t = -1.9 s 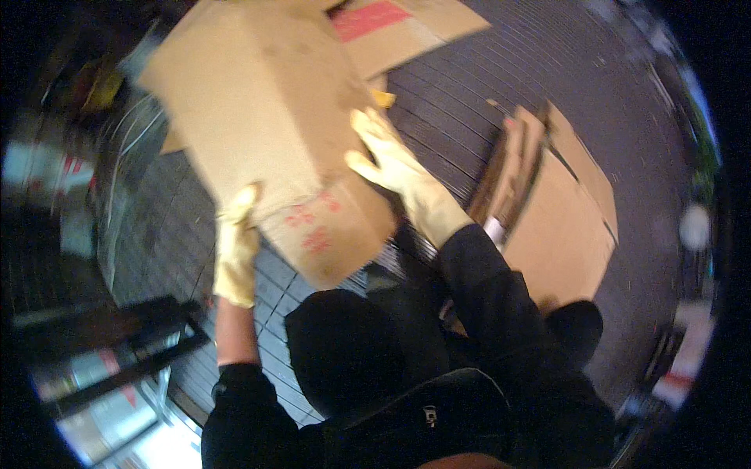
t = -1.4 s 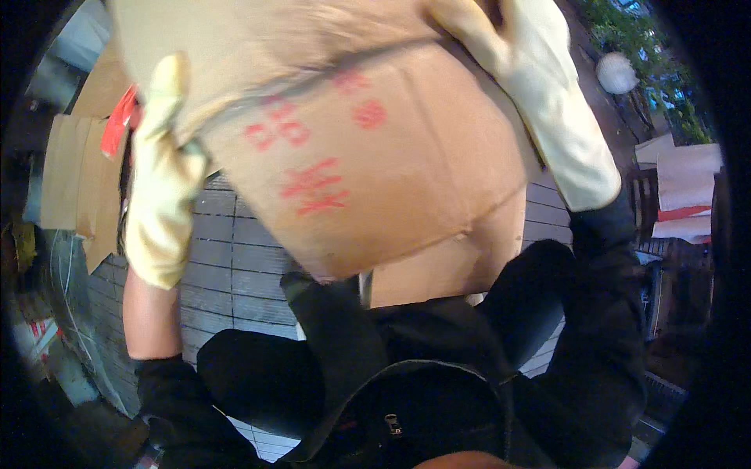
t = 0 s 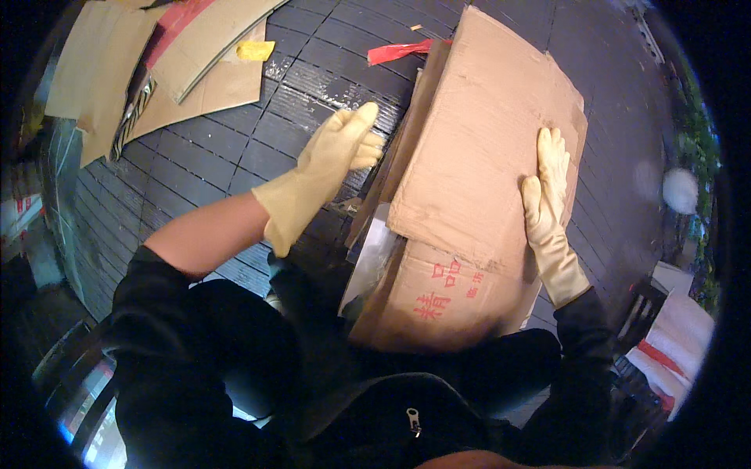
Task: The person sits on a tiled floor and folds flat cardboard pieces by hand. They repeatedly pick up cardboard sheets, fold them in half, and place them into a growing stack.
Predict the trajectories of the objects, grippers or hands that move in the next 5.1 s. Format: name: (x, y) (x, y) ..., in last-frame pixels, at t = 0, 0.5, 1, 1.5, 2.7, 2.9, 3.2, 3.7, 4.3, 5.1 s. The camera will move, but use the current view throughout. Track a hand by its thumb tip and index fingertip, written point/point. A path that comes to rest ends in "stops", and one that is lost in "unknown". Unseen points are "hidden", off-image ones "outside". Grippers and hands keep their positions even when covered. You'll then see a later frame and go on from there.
flattened cardboard box marked 22: (100, 64) (100, 64) (100, 64) (100, 64) (119, 87) (124, 142) (126, 241) (90, 219) (142, 215) (173, 216)
large plain cardboard sheet: (211, 91) (211, 91) (211, 91) (173, 123) (229, 218) stops
left hand: (371, 108)/(372, 121) (387, 149)/(381, 159) (190, 87)/(201, 96) (188, 139)/(185, 137) (118, 243)/(115, 226) (68, 322)/(73, 320) (25, 219)/(26, 214) (116, 129)/(145, 78) (240, 173)/(226, 138) (229, 243)/(196, 226)
right hand: (525, 174)/(544, 132) (531, 178)/(548, 139) (534, 176)/(549, 138) (535, 171)/(552, 136) (539, 171)/(555, 136) (540, 169)/(556, 136) (541, 169)/(555, 137) (543, 168)/(554, 138) (550, 170)/(559, 139) (413, 177)/(410, 102)

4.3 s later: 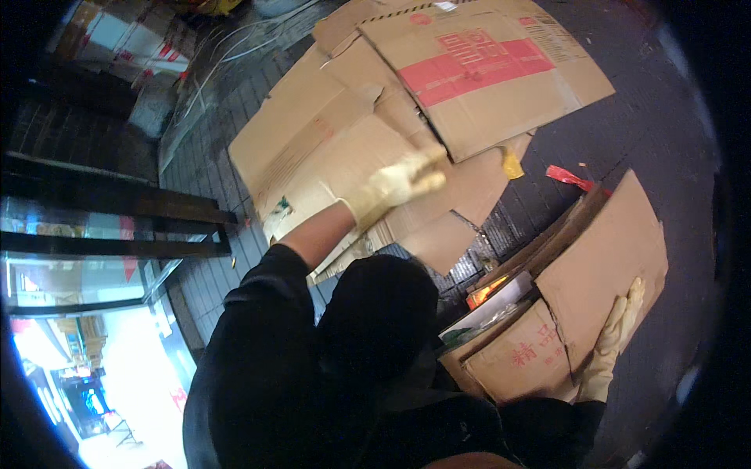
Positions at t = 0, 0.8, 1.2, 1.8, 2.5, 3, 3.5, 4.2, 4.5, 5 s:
flattened cardboard box marked 22: (329, 152) (344, 175) (339, 186) (353, 195) (359, 187) (364, 172) (352, 136) (384, 94) (572, 221) (554, 314)
left hand: (436, 186)/(436, 155) (377, 230)/(356, 198) (278, 212)/(266, 224) (289, 199)/(275, 203) (281, 191)/(279, 180) (289, 171)/(274, 155) (260, 141)/(267, 137) (218, 74)/(239, 63) outside (589, 252)/(585, 246)
right hand: (625, 302)/(638, 282) (584, 247)/(593, 210) (412, 187)/(440, 163) (420, 235)/(446, 244) (430, 167)/(440, 183) (438, 168)/(452, 172) (447, 116)/(453, 110) (452, 26)/(513, 31) unknown

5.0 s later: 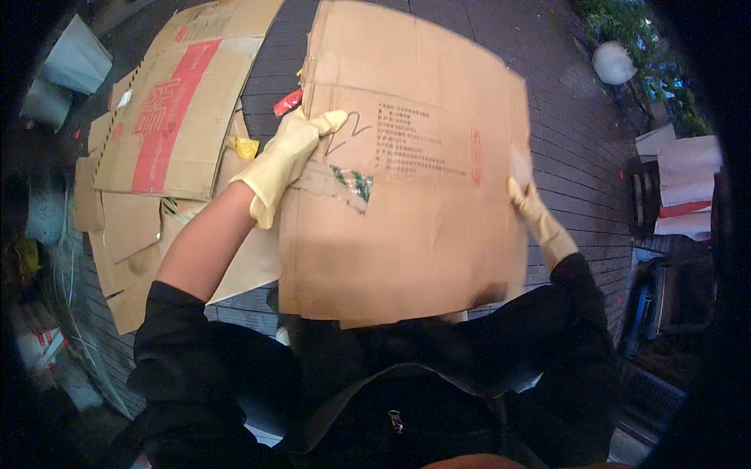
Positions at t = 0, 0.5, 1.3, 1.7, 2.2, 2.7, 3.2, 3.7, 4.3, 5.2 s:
flattened cardboard box marked 22: (411, 170) (404, 158) (385, 135) (388, 128) (384, 139) (387, 132) (389, 140) (416, 147) (436, 160) (291, 129)
strip of packing tape: hidden (213, 201) (213, 201) (213, 201) (229, 232) (258, 242) hidden hidden hidden hidden
left hand: (347, 112)/(348, 111) (342, 125)/(331, 123) (322, 147)/(321, 145) (349, 194)/(352, 175) (317, 244)/(304, 201) (187, 193)/(206, 193) (300, 135)/(301, 131) (296, 120)/(304, 121) (399, 201)/(312, 89) (112, 218)/(113, 205)
right hand: (507, 179)/(519, 174) (473, 103)/(492, 60) (405, 97)/(394, 61) (403, 94)/(392, 58) (391, 97)/(376, 62) (374, 91)/(377, 51) (466, 38)/(482, 19) (504, 109)/(489, 107) (473, 52)/(459, 51) (467, 90)/(491, 76)

